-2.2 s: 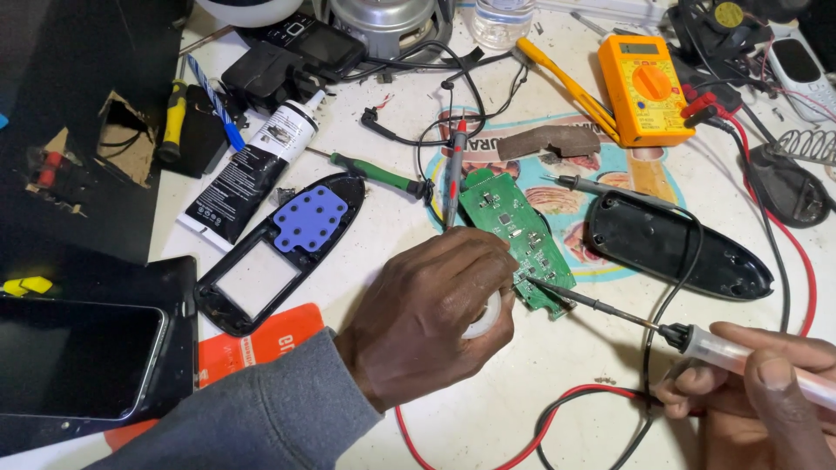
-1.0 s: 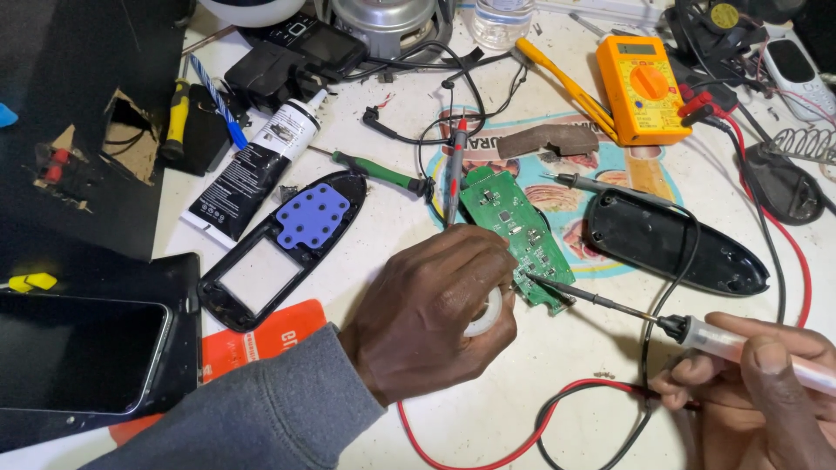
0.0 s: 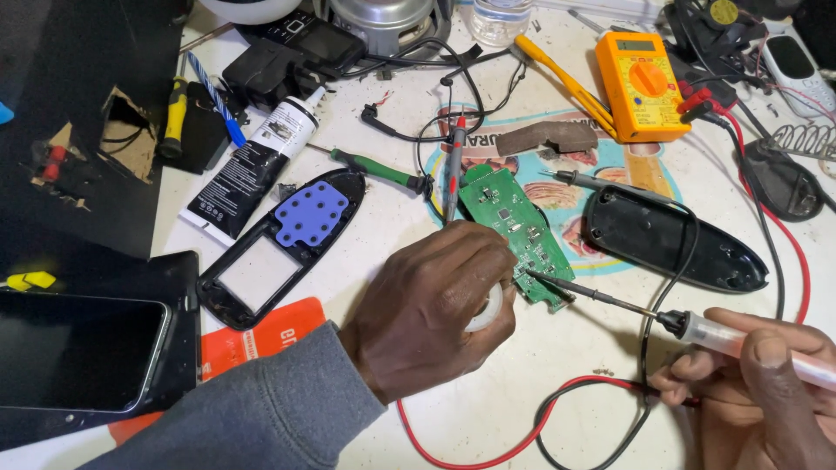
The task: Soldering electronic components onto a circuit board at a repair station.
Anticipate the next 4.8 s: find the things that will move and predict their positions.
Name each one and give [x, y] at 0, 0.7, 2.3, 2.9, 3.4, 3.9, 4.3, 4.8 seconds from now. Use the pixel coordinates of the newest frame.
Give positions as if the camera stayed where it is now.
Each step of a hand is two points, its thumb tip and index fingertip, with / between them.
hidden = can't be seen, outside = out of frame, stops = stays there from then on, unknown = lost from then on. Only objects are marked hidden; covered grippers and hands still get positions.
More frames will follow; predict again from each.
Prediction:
soldering iron with clear handle: [703, 332] [702, 330] [704, 333] [741, 334] [811, 328] outside [734, 338] [696, 332]
small white solder wire spool: [486, 307] [487, 306] [487, 307] [486, 308] [482, 315] [510, 323] [485, 306] [486, 304]
left hand: [506, 277]/[507, 274] [506, 273]/[504, 278] [502, 283]/[503, 279] [503, 283]/[507, 276] [498, 286]/[495, 289] [537, 306]/[538, 286] [508, 286]/[516, 267] [506, 275]/[510, 265]
right hand: [765, 337]/[723, 316] [765, 335]/[720, 316] [763, 335]/[720, 317] [819, 347]/[759, 318] unknown

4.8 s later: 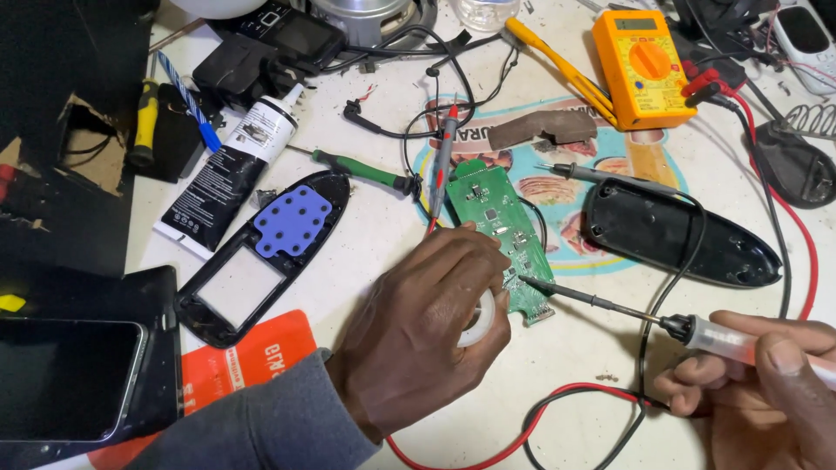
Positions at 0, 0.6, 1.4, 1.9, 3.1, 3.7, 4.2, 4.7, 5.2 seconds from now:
soldering iron with clear handle: [708, 336] [702, 330] [705, 331] hidden [708, 331] [705, 330] [705, 328] [763, 324] [750, 329]
left hand: [499, 287]/[503, 276] [497, 289]/[502, 278] [499, 290]/[498, 285] [490, 301]/[479, 303] [494, 292]/[492, 297] [494, 296]/[492, 299] [494, 296]/[492, 299] [499, 296]/[497, 298] [492, 300]/[484, 308]

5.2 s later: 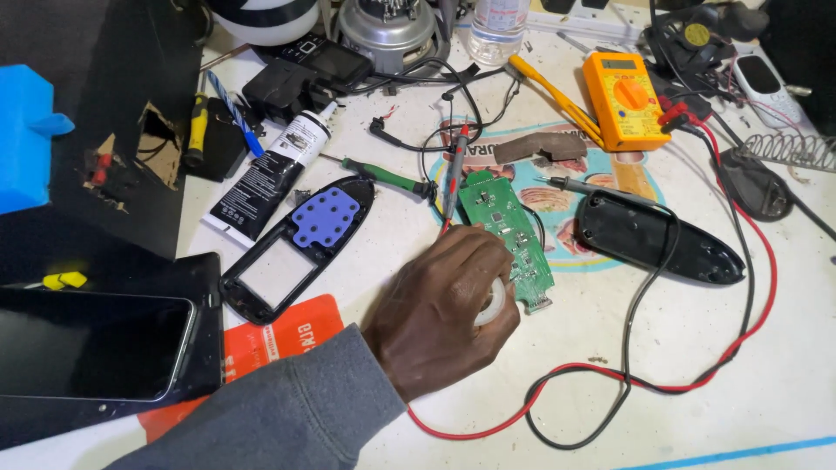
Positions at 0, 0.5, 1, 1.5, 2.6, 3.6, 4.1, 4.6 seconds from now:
soldering iron with clear handle: [720, 328] [713, 335] [683, 305] [732, 293] [665, 293] [664, 225] [616, 206] [614, 219]
small white solder wire spool: [491, 302] [495, 305] [502, 267] [505, 270] [515, 323] [477, 284] [481, 294] [468, 274]
green circuit board: [507, 238] [507, 238] [521, 225] [532, 213] [532, 213] [556, 251] [548, 263] [535, 270]
left hand: [501, 284]/[496, 288] [510, 280]/[515, 276] [516, 252]/[527, 240] [562, 261]/[547, 268] [550, 319]/[542, 320] [514, 272]/[502, 282] [514, 292]/[508, 287] [500, 269]/[482, 276]
right hand: [822, 312]/[805, 302] [758, 354]/[751, 324] [731, 337]/[707, 302] [741, 343]/[727, 293] [616, 337]/[625, 305] [622, 281]/[634, 232] [601, 268]/[579, 231] [569, 283]/[574, 233]

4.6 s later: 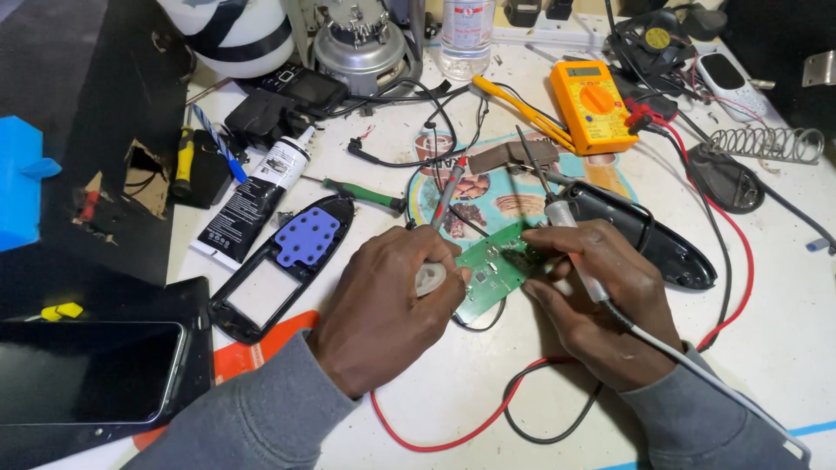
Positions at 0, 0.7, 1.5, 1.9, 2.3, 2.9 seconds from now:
soldering iron with clear handle: [562, 218] [573, 213] [572, 236] [550, 257] [563, 275] [709, 312]
small white solder wire spool: [428, 279] [429, 283] [407, 259] [403, 257] [400, 260] [408, 273]
green circuit board: [491, 272] [503, 268] [482, 263] [481, 268] [475, 277] [471, 275]
left hand: [458, 272]/[443, 280] [478, 273]/[467, 283] [456, 257]/[441, 262] [449, 247]/[437, 256] [447, 252]/[438, 260] [449, 262]/[438, 267]
right hand: [527, 281]/[525, 234] [529, 294]/[550, 229] [571, 269]/[576, 210] [492, 346]/[532, 250] [549, 329]/[559, 270] [749, 319]/[718, 269]

